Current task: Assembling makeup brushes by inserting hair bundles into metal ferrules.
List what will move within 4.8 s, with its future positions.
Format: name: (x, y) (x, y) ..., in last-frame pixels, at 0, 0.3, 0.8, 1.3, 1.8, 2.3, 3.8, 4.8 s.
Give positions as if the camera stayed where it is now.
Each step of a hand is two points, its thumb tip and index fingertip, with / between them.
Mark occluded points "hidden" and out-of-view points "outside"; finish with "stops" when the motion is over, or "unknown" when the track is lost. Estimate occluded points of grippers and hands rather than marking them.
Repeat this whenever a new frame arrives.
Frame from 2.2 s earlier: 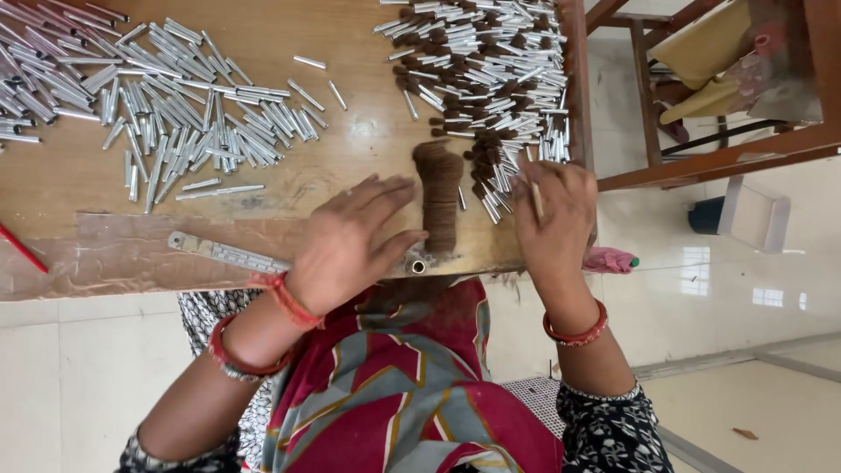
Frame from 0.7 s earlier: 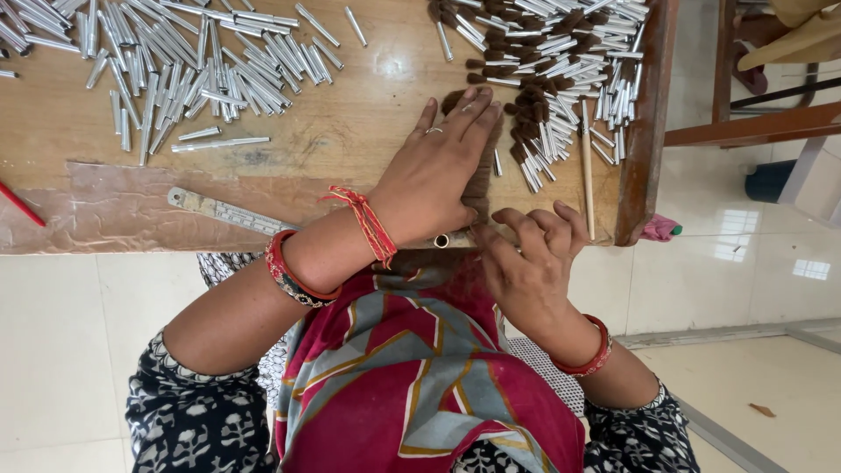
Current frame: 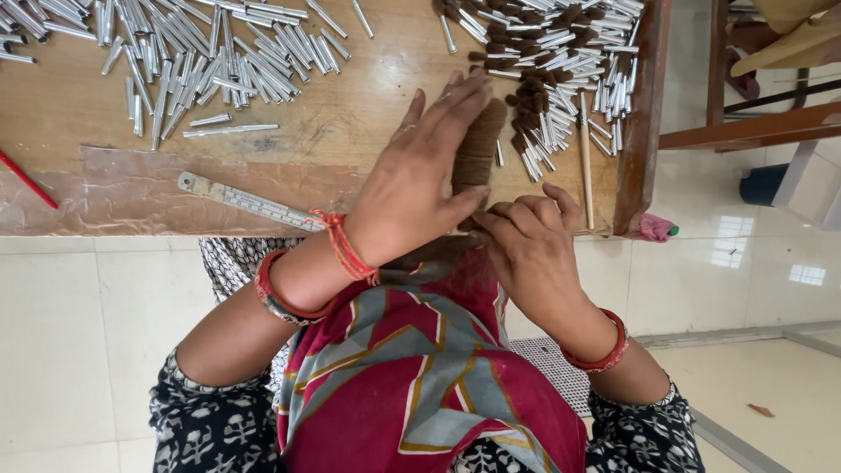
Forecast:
small tuft of brown hair: (476, 229) (468, 231) (453, 268) (455, 275) (469, 232) (461, 230) hidden (452, 220)
left hand: (480, 193)/(484, 84) (413, 201)/(400, 140) (452, 280)/(454, 267) (453, 283)/(453, 285) (437, 235)/(436, 208) (440, 237)/(453, 213) (452, 252)/(442, 221) (437, 233)/(436, 212)
right hand: (484, 238)/(477, 219) (484, 246)/(474, 226) (474, 271)/(471, 266) (462, 292)/(461, 273) (483, 238)/(483, 228) (472, 240)/(468, 218) (475, 231)/(475, 206) (456, 239)/(456, 201)

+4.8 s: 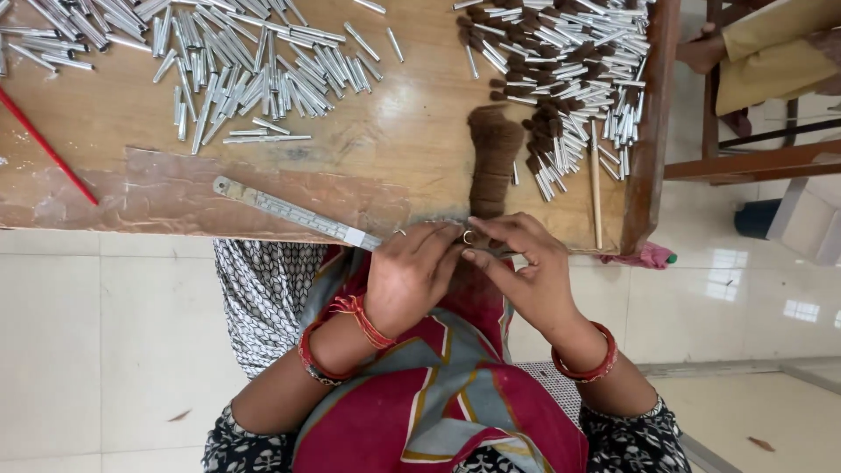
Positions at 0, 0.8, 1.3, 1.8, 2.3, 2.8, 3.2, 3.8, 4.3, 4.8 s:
silver metal ferrule: (247, 133) (247, 133) (247, 133) (247, 133) (247, 133) (269, 135) (400, 213) (479, 281) (475, 283) (473, 275)
small tuft of brown hair: (469, 238) (477, 255) (479, 279) (469, 281) (470, 285) (483, 276) (479, 269) (488, 283) (482, 285) (479, 279)
left hand: (455, 249)/(455, 229) (473, 281)/(478, 275) (472, 284)/(476, 290) (465, 287)/(465, 289) (463, 290)/(462, 291) (277, 145)/(274, 142) (397, 222)/(394, 208) (464, 271)/(462, 263) (460, 273)/(460, 267) (456, 267)/(456, 260)
right hand: (472, 256)/(474, 221) (504, 271)/(502, 266) (497, 289)/(494, 278) (479, 303)/(481, 268) (498, 293)/(484, 276) (500, 281)/(496, 267) (498, 278)/(495, 266) (500, 286)/(503, 278) (486, 284)/(491, 275) (483, 287)/(482, 264)

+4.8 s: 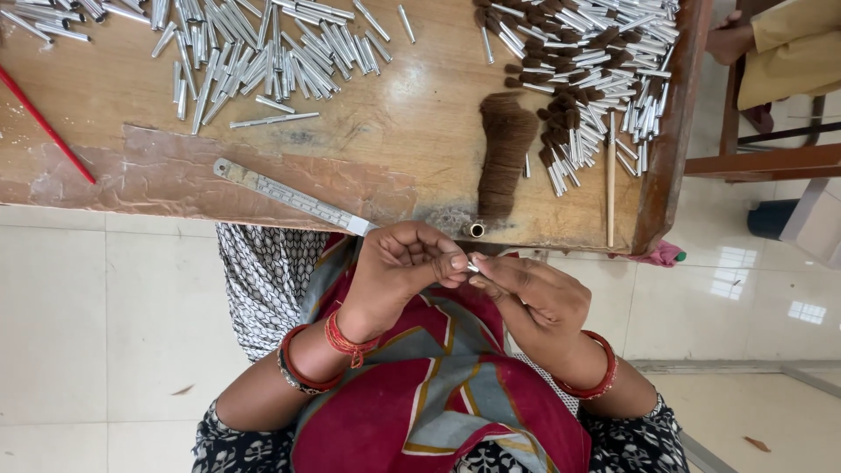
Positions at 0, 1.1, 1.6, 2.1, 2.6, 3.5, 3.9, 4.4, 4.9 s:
wooden stick: (611, 179) (611, 179) (611, 179) (611, 179) (623, 157) (498, 252) (494, 255) (618, 190) (618, 190)
silver metal ferrule: (472, 268) (477, 274) (471, 261) (464, 256) (434, 205) (460, 228) (460, 230) (469, 232) (479, 243)
small tuft of brown hair: (478, 272) hidden hidden hidden hidden (430, 208) (432, 208) hidden hidden
left hand: (455, 259)/(454, 252) (458, 269)/(458, 260) (451, 266)/(447, 255) (457, 265)/(460, 248) (433, 214)/(434, 201) (437, 223)/(433, 210) (442, 227)/(439, 216) (468, 244)/(466, 227) (477, 256)/(475, 242)
right hand: (482, 281)/(481, 257) (494, 281)/(491, 261) (477, 291)/(498, 252) (477, 273)/(488, 256) (617, 173)/(639, 160) (511, 267)/(499, 243) (503, 267)/(494, 244) (557, 210)/(561, 196) (488, 247)/(492, 237)

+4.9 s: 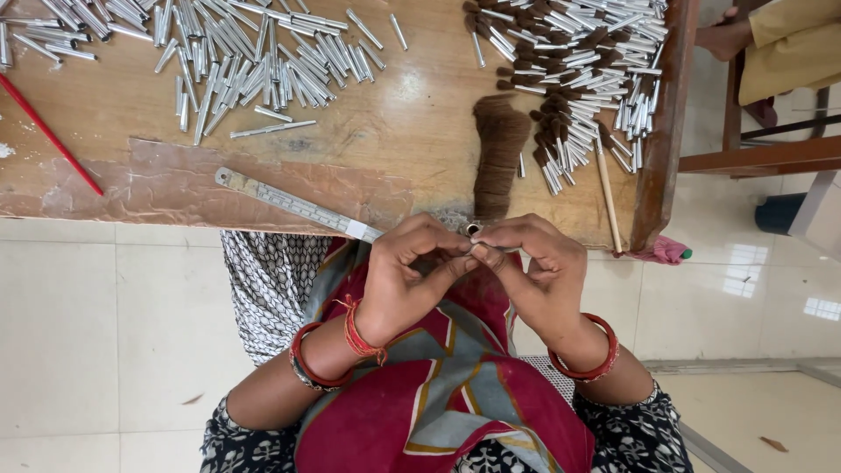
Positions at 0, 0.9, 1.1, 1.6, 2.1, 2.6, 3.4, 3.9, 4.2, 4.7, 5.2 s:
silver metal ferrule: (472, 248) (451, 268) (439, 266) (385, 256) (382, 253) (415, 245) (624, 151) stops
small tuft of brown hair: hidden hidden (429, 272) (372, 250) (368, 248) (399, 240) (608, 138) stops
left hand: (470, 261)/(467, 248) (444, 288)/(450, 278) (427, 312)/(439, 293) (349, 254)/(341, 223) (347, 254)/(345, 224) (367, 251)/(345, 221) (492, 204)/(514, 143) (494, 217)/(515, 120) (490, 220)/(516, 119) (488, 216)/(517, 126) (492, 206)/(513, 115)
right hand: (480, 252)/(484, 242) (462, 270)/(469, 264) (456, 272)/(458, 266) (419, 265)/(404, 249) (415, 262)/(402, 246) (439, 259)/(428, 242) (524, 257)/(500, 233) (509, 251)/(500, 231) (503, 245)/(500, 230) (506, 245)/(502, 236) (498, 251)/(496, 236)

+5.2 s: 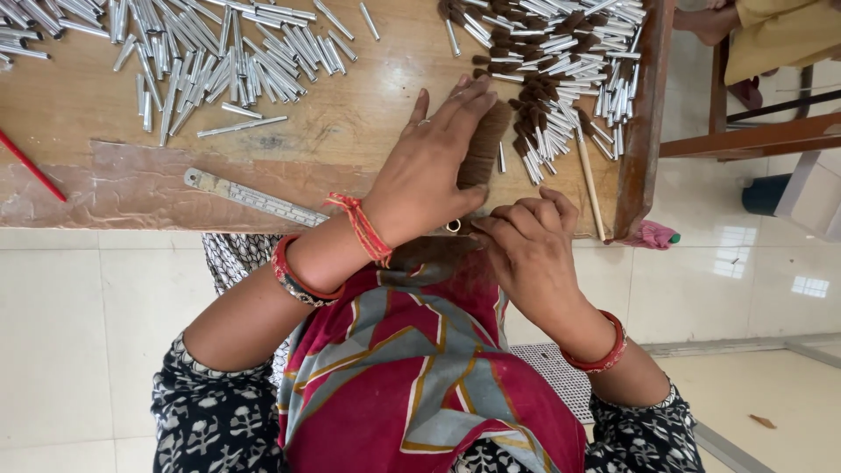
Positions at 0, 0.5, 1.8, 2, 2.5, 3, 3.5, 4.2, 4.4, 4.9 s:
small tuft of brown hair: (472, 229) (467, 237) (453, 240) (474, 233) (466, 229) (453, 238) (462, 222) (467, 223) (467, 224) (455, 224)
left hand: (473, 193)/(487, 97) (406, 228)/(401, 206) (433, 251)/(424, 241) (446, 239)/(451, 216) (444, 239)/(455, 216) (441, 247)/(439, 187) (448, 255)/(440, 211) (458, 247)/(445, 228) (454, 245)/(445, 230) (447, 247)/(443, 232)
right hand: (482, 239)/(478, 224) (477, 246)/(475, 237) (487, 247)/(489, 238) (481, 236)/(481, 224) (468, 247)/(472, 213) (467, 256)/(486, 217) (473, 230)/(476, 210) (476, 234)/(479, 212) (476, 241)/(476, 213) (464, 230)/(463, 207)

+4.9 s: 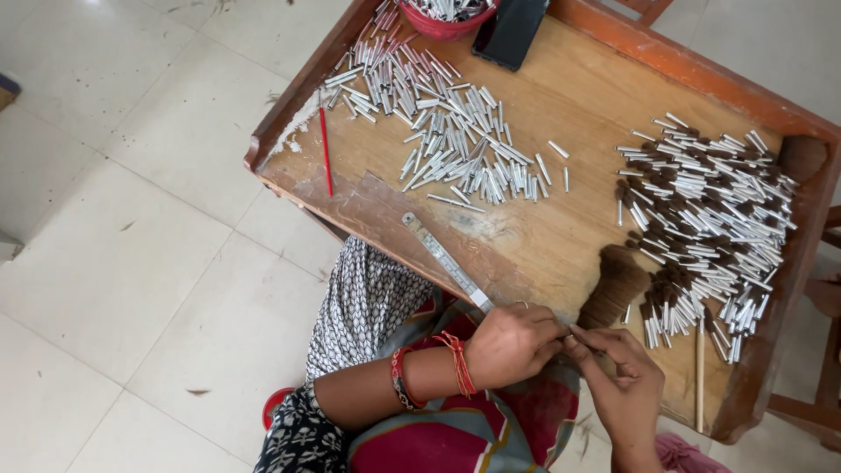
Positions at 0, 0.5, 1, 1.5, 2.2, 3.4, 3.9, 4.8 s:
silver metal ferrule: (461, 196) (461, 196) (461, 196) (461, 196) (461, 196) (567, 370) (564, 374) (564, 361)
small tuft of brown hair: (569, 336) (576, 351) (571, 374) (546, 368) (556, 362) (574, 377) (573, 377) (569, 366)
left hand: (556, 350)/(559, 337) (563, 362)/(560, 343) (561, 371)/(564, 379) (544, 363)/(542, 366) (535, 349)/(536, 349) (557, 353)/(557, 348) (555, 356)/(555, 352) (547, 352)/(548, 343)
right hand: (573, 345)/(579, 328) (595, 358)/(597, 352) (583, 383)/(583, 373) (557, 387)/(558, 370) (569, 382)/(569, 365) (580, 384)/(588, 375) (575, 379)/(586, 370) (565, 376)/(577, 350)

